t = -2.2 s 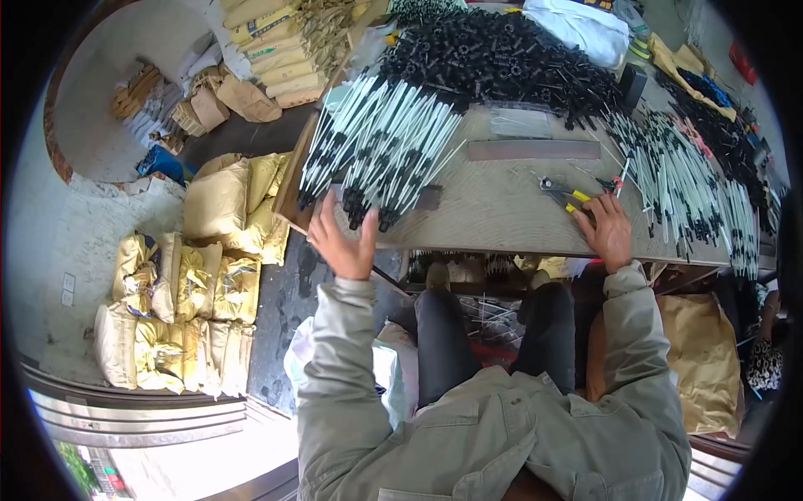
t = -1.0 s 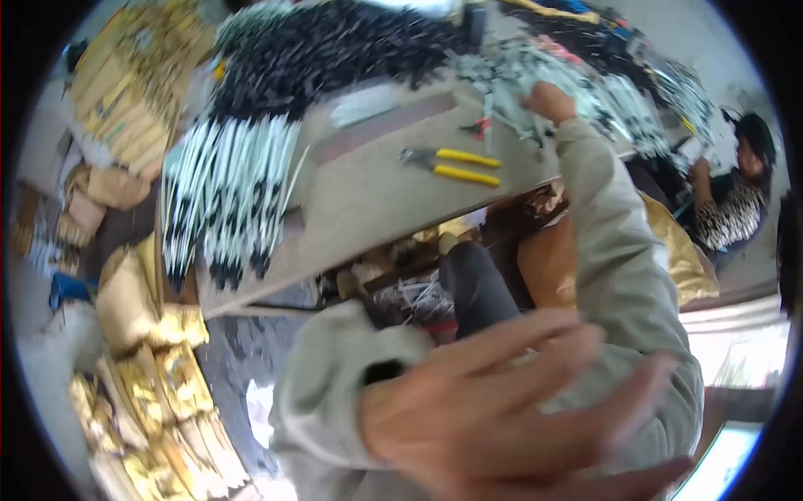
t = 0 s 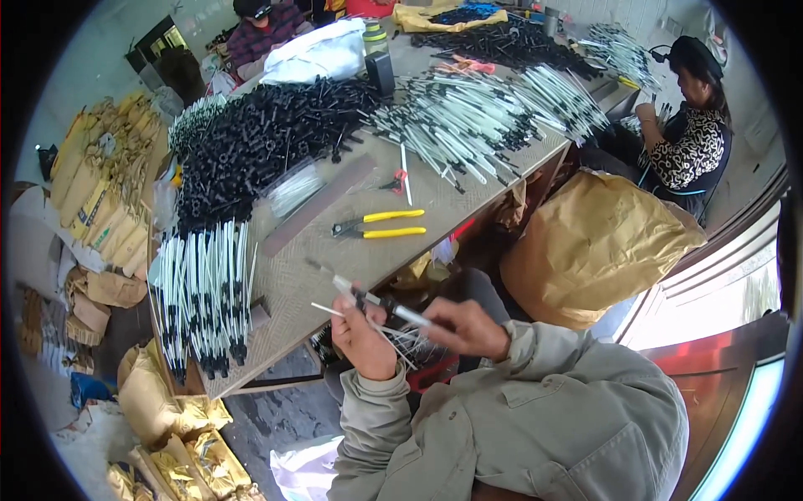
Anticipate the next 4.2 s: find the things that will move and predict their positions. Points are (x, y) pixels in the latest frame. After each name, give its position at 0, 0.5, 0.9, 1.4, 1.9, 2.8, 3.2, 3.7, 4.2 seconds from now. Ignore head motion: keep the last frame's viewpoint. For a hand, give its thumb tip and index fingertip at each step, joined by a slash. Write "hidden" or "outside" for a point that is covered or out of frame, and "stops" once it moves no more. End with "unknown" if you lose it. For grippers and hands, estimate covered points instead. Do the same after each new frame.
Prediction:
bundle of white umbrella ribs with black tips: (383, 308) (400, 326) (403, 332) (411, 317) (417, 294) (413, 333) (396, 329) (391, 310) (382, 292)
white umbrella rib with black joints: hidden hidden (449, 93) (601, 251) (424, 288) hidden hidden hidden hidden
white umbrella rib with black joints: hidden hidden hidden hidden hidden hidden (436, 142) (501, 211) (471, 239)
left hand: (342, 304)/(355, 284) (343, 298)/(373, 311) (367, 310)/(388, 303) (382, 294)/(392, 288) (388, 268)/(389, 255) (376, 312)/(400, 317) (369, 310)/(391, 310) (362, 288)/(376, 271) (368, 272)/(380, 254)
right hand: (426, 333)/(424, 325) (437, 136)/(449, 130) (472, 118)/(476, 113) (646, 269)/(651, 237) (442, 305)/(438, 298) (476, 157)/(474, 162) (486, 146)/(480, 151) (520, 222)/(512, 234) (490, 260)/(480, 270)

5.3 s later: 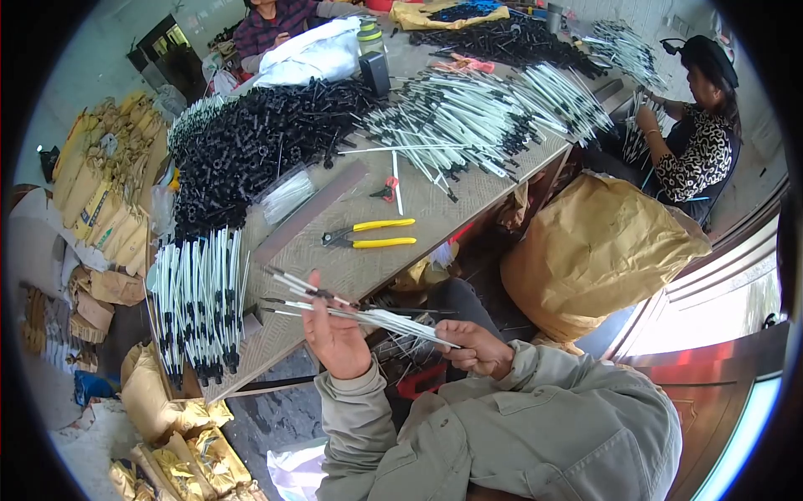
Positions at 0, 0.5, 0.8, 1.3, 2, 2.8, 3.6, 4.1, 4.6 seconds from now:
bundle of white umbrella ribs with black tips: (364, 316) (336, 363) (351, 357) (361, 340) (358, 338) (360, 341) (292, 339) (324, 345) (342, 369)
white umbrella rib with black joints: hidden hidden hidden (411, 232) (372, 323) hidden hidden hidden hidden
white umbrella rib with black joints: hidden hidden hidden hidden hidden (455, 55) (357, 307) (343, 322) hidden
left hand: (315, 298)/(313, 275) (280, 358)/(288, 339) (320, 363)/(339, 352) (342, 320)/(356, 298) (343, 320)/(341, 312) (348, 334)/(353, 320) (282, 323)/(292, 300) (298, 331)/(295, 325) (282, 373)/(291, 352)
right hand: (443, 331)/(442, 339) (467, 107)/(470, 105) (457, 98)/(463, 97) (439, 238)/(424, 254) (405, 349)/(400, 337) (477, 72)/(481, 69) (450, 290)/(428, 279) (428, 326)/(414, 307) (494, 135)/(497, 133)

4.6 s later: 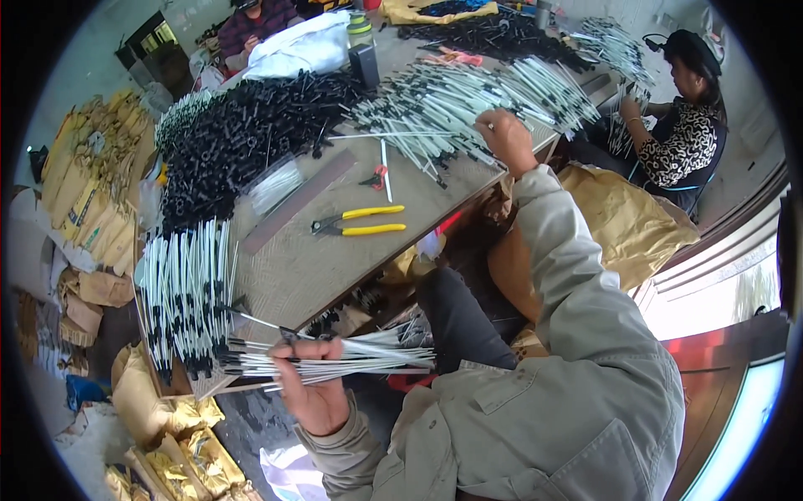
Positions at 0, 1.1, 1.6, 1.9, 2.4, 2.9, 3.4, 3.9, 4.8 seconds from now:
bundle of white umbrella ribs with black tips: (333, 359) (346, 330) (337, 357) (364, 355) (386, 347) (386, 354) (386, 347) (384, 333) (355, 327)
white umbrella rib with black joints: hidden hidden hidden hidden (401, 65) (403, 70) (461, 53) (387, 216) (387, 216)
left hand: (271, 366)/(280, 343) (299, 309)/(311, 299) (285, 366)/(294, 341) (328, 364)/(345, 348) (368, 329)/(392, 330) (360, 333)/(377, 331) (360, 328)/(377, 325) (367, 310)/(383, 304) (336, 311)/(343, 296)
right hand: (478, 126)/(480, 123) (450, 344)/(449, 339) (454, 101)/(459, 100) (447, 89)/(450, 90) (435, 69)/(433, 66) (416, 69)/(416, 76) (459, 61)/(456, 61) (556, 135)/(546, 127) (419, 333)/(417, 321)

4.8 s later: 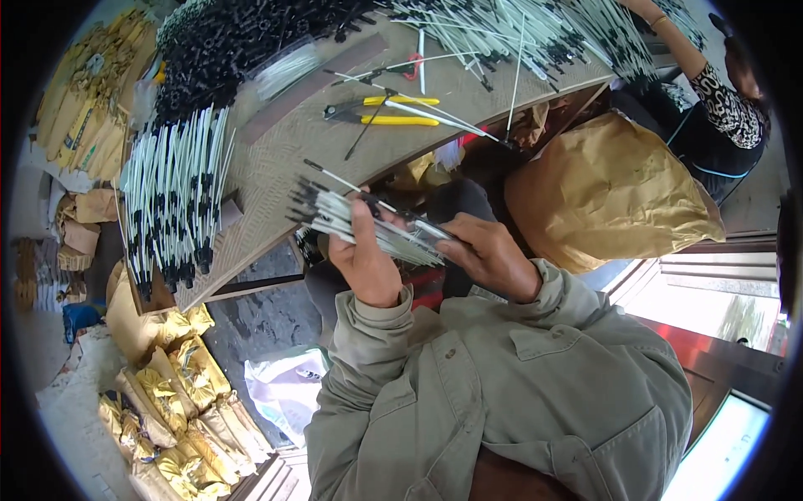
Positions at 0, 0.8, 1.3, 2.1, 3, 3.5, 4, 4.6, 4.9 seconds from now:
bundle of white umbrella ribs with black tips: (370, 228) (343, 258) (347, 244) (366, 248) (332, 346) (351, 231) (328, 188) (314, 189) (318, 186)
white umbrella rib with black joints: (420, 109) (546, 24) hidden hidden hidden hidden hidden hidden hidden
left hand: (350, 205)/(361, 189) (361, 244)/(360, 212) (380, 246)/(383, 220) (406, 260)/(408, 246) (354, 392)/(388, 345) (382, 263)/(387, 232) (356, 215)/(362, 197) (334, 198)/(343, 177) (329, 191)/(336, 173)
right hand: (444, 247)/(445, 232) (567, 64)/(570, 57) outside (395, 253)/(383, 229) (444, 342)/(371, 298) (355, 87)/(327, 111) (295, 66)/(297, 61) (316, 116)/(312, 112) (375, 151)/(335, 141)

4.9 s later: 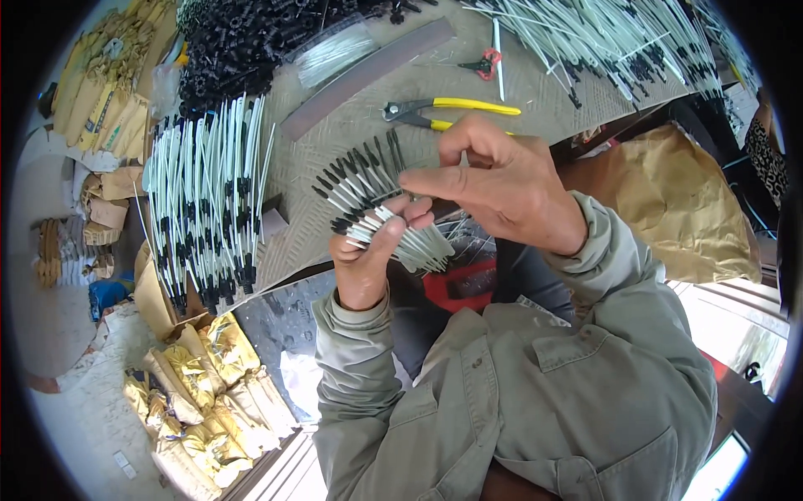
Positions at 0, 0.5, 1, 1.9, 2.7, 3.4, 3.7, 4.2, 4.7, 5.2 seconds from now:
thin metal wire: (391, 194) (389, 195) (386, 200) (375, 214) (386, 218) (386, 230) (388, 236) (385, 243) stops
left hand: (396, 221)/(403, 197) (392, 220)/(396, 195) (394, 224)/(396, 195) (387, 233)/(385, 217) (382, 237)/(378, 235) (370, 242)/(374, 220) (387, 245)/(396, 231) (374, 263)/(394, 221) (364, 268)/(394, 219) (380, 266)/(400, 221)
right hand: (457, 184)/(415, 178) (455, 186)/(412, 177) (443, 195)/(413, 186) (444, 195)/(404, 198) (457, 201)/(413, 203) (440, 231)/(412, 217) (442, 244)/(416, 220) (436, 228)/(382, 223) (463, 238)/(385, 226) (446, 233)/(384, 229)

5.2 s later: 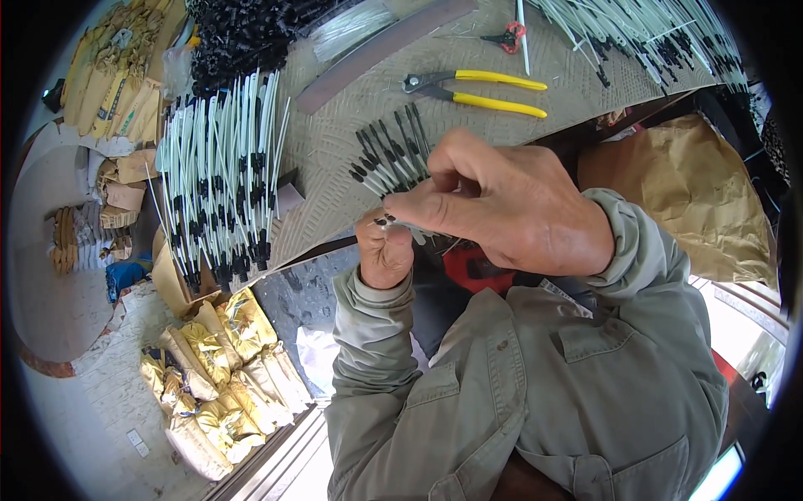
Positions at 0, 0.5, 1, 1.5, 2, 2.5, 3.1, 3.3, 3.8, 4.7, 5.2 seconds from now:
bundle of white umbrella ribs with black tips: (395, 188) (417, 195) (409, 176) (399, 183) stops
thin metal wire: (399, 222) (438, 208) (432, 209) (406, 190) (382, 197) (380, 198) (381, 198) (382, 199) (387, 199) (393, 205) (393, 209)
thin metal wire: hidden hidden hidden hidden (402, 127) (396, 128) (397, 140) (390, 142) (376, 143) (368, 152) (363, 154)
left hand: (397, 242)/(419, 196) (453, 224)/(460, 202) (450, 225)/(457, 200) (437, 211)/(443, 188) (433, 208)/(437, 185) (431, 209)/(435, 185) (431, 213)/(437, 189) (432, 216)/(438, 190) (435, 216)/(441, 190) (437, 220)/(445, 197) (439, 223)/(447, 200)
right hand: (466, 210)/(400, 203) (417, 173)/(375, 170) (349, 25)/(350, 22) (384, 45)/(376, 54) (462, 125)/(424, 119) (455, 124)/(420, 118) (424, 147)/(385, 146) (418, 145)/(389, 145) (403, 152)/(380, 146) (395, 153)/(375, 150) (386, 160)/(369, 150)

